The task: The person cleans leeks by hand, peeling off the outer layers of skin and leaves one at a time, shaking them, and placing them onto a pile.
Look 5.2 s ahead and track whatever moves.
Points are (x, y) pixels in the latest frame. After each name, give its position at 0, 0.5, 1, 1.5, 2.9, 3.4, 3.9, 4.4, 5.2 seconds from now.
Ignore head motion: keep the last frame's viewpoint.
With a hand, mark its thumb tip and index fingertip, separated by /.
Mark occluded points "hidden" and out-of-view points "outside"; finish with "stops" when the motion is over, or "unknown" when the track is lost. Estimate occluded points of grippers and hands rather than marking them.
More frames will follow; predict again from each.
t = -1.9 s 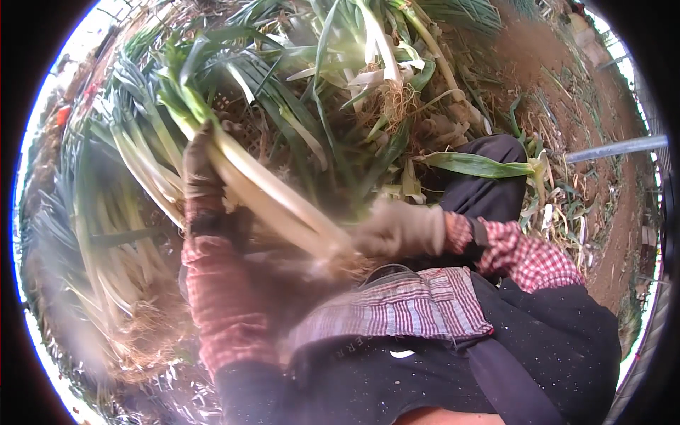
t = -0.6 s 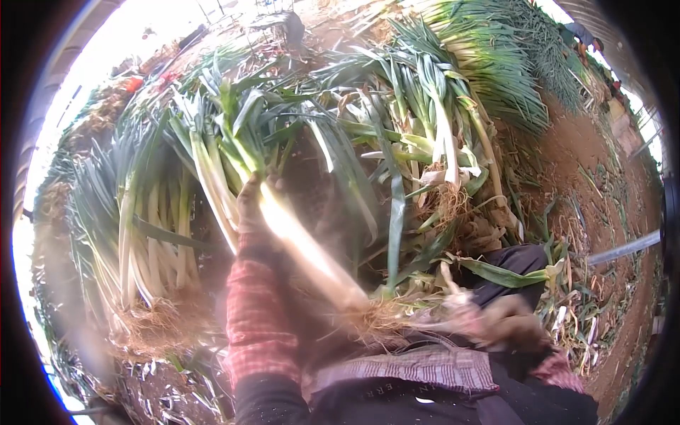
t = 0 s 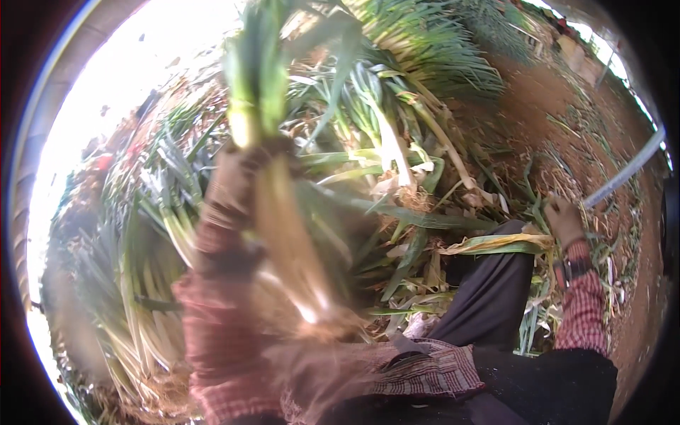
bunch of leeks: (268, 181) (175, 270) hidden hidden hidden hidden hidden hidden hidden
leek: (385, 133) (372, 137) (280, 250) (252, 260) (244, 254) (288, 252) (276, 250) (248, 270) (206, 282)
leek: hidden hidden hidden hidden hidden (383, 117) (317, 206) (270, 253) (235, 277)
left hand: (263, 151)/(271, 146) (177, 253)/(151, 237) (256, 212)/(272, 213) (219, 218)/(233, 222) (254, 235)/(266, 223) (307, 258)/(300, 250) (276, 232)/(282, 227) (225, 218)/(237, 213) (188, 241)/(201, 227)
right hand: (545, 204)/(547, 201) (381, 181)/(396, 162) (349, 306)/(347, 304) (369, 244)/(367, 228) (389, 263)/(380, 248) (391, 154)/(401, 142) (338, 246)/(338, 227) (358, 279)/(365, 265) (338, 303)/(339, 300)

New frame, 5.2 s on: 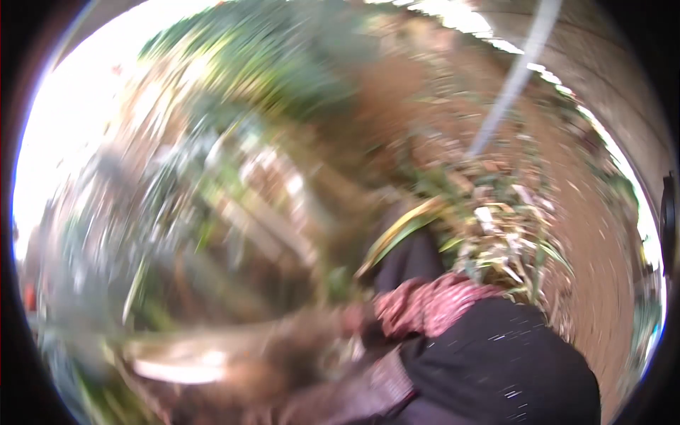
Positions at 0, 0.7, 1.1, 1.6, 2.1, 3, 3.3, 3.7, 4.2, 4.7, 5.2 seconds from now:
leek: (159, 372) (230, 323) (230, 335) (215, 339) (224, 356) hidden outside hidden hidden hidden hidden
leek: (181, 356) (239, 300) (236, 330) (224, 330) (231, 354) hidden outside hidden hidden hidden hidden
leek: hidden hidden hidden hidden hidden (131, 330) (131, 330) (143, 313) (235, 311) (262, 330) (272, 329)
left hand: (125, 336)/(131, 318) (214, 295)/(235, 290) (217, 302)/(227, 298) (198, 308)/(213, 301) (214, 348)/(227, 339) unknown
right hand: (284, 343)/(285, 340) (328, 355)/(317, 346) (362, 357)/(328, 317) (320, 264)/(314, 258) (202, 233)/(211, 233) (318, 195)/(313, 186) (175, 347)/(173, 339) (150, 337)/(156, 331) (286, 345)/(272, 316) (261, 256)/(251, 249) (272, 212)/(266, 223)

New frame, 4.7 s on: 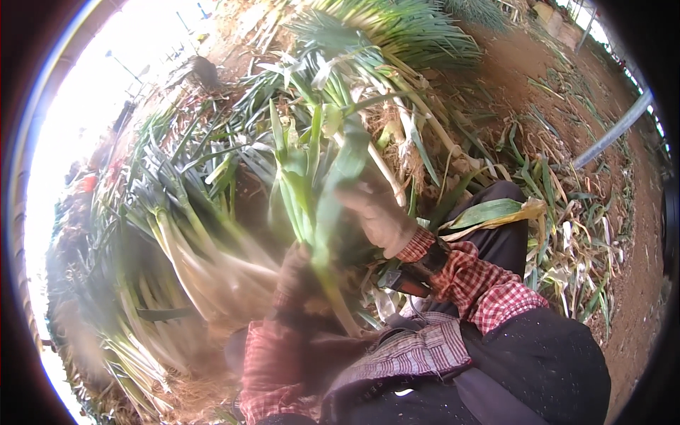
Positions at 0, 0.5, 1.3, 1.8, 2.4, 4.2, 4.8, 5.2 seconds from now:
leek: (321, 263) (331, 265) (104, 290) (130, 302) hidden hidden hidden hidden
leek: (372, 151) (372, 151) (372, 151) (362, 137) (243, 251) (279, 264) (323, 276) (291, 290)
leek: (332, 138) (332, 138) (332, 138) (332, 138) (332, 138) (297, 249) (349, 275) (318, 283)
left hand: (304, 248)/(330, 233) (325, 251)/(343, 248) (71, 241)/(79, 229) (201, 245)/(204, 231) (210, 221)/(224, 216) (275, 271)/(294, 276) (346, 307)/(350, 274) (307, 318)/(320, 277)
right hand: (344, 191)/(335, 182) (368, 151)/(357, 160) (523, 138)/(526, 126) (358, 178)/(368, 161) (370, 323)/(374, 312) (443, 96)/(431, 104) (336, 161)/(338, 156) (476, 81)/(479, 79)

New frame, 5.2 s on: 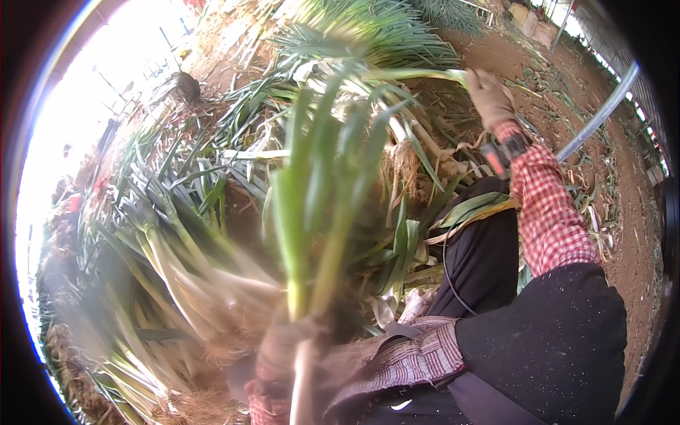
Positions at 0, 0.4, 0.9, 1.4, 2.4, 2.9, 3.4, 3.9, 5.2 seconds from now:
leek: (297, 297) (116, 342) (133, 344) hidden hidden hidden hidden hidden hidden
leek: (324, 289) (128, 337) (144, 337) hidden hidden hidden hidden hidden hidden
leek: hidden (385, 106) (375, 110) (291, 223) (190, 271) (119, 360) hidden hidden hidden
leek: hidden hidden hidden hidden hidden hidden (349, 97) (275, 231) (248, 252)
left hand: (316, 325)/(325, 283) (110, 328)/(114, 311) (150, 298)/(139, 298) (260, 179)/(276, 182) (137, 250)/(148, 235) (119, 339)/(108, 340) (150, 278)/(146, 272) (238, 196)/(251, 194) (251, 226)/(260, 228)
right hand: (463, 85)/(466, 82) (460, 120)/(465, 106) (378, 143)/(393, 139) (368, 291)/(365, 265) (437, 287)/(436, 286) (363, 192)/(360, 186) (351, 132)/(366, 124) (360, 270)/(365, 271) (355, 221)/(357, 200)

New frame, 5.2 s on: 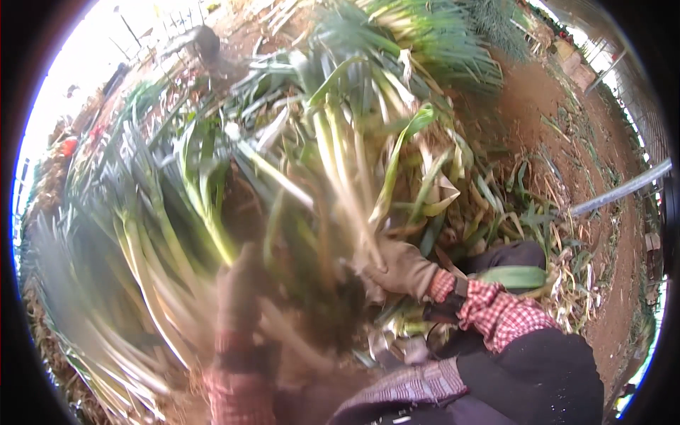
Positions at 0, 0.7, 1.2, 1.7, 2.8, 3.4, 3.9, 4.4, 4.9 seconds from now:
leek: (242, 278) (299, 284) (218, 294) (206, 297) (244, 287) (238, 275) (241, 311) (231, 265) (262, 268)
small bunch of leeks: (342, 175) (320, 272) (232, 278) (221, 291) (256, 268) (250, 260) (258, 306) (249, 265) (278, 256)
left hand: (248, 246)/(259, 248) (304, 256)/(314, 248) (167, 249)/(172, 242) (153, 274)/(161, 246) (198, 224)/(214, 212) (186, 225)/(207, 212) (210, 262)/(246, 244) (219, 229)/(240, 221) (243, 217)/(265, 215)
right hand: (372, 254)/(377, 229) (339, 307)/(331, 270) (396, 338)/(403, 338) (342, 272)/(339, 268) (402, 356)/(403, 317) (438, 330)/(447, 312) (320, 371)/(294, 354) (389, 360)/(387, 358) (383, 318)/(380, 284)

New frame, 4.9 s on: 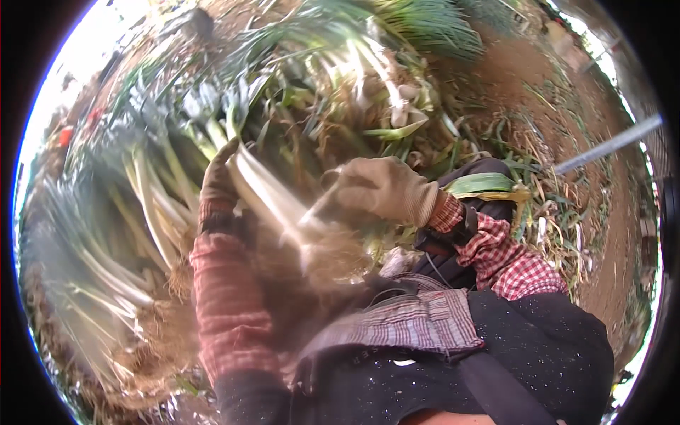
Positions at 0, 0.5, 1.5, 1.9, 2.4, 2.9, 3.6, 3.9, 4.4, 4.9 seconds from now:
leek: (246, 186) (253, 192) (240, 193) (232, 212) (272, 201) (323, 208) (288, 217) (291, 221) (310, 222) (299, 222)
small bunch of leeks: (260, 175) (268, 179) (258, 183) (244, 207) (286, 201) (329, 209) (304, 219) (306, 223) (324, 224) (317, 225)
left hand: (233, 140)/(251, 141) (232, 147)/(242, 148) (213, 150)/(237, 141) (215, 168)/(230, 167) (298, 199)/(299, 190) (342, 224)/(324, 220) (323, 242)/(317, 222) (322, 249)/(316, 222) (336, 250)/(331, 216) (326, 246)/(321, 221)
right hand: (343, 201)/(342, 178) (410, 261)/(417, 268) (369, 241)/(354, 206) (425, 281)/(418, 284) (373, 136)/(375, 116) (351, 128)/(339, 119) (319, 46)/(304, 22) (341, 55)/(332, 46) (330, 63)/(325, 62) (390, 86)/(380, 70)

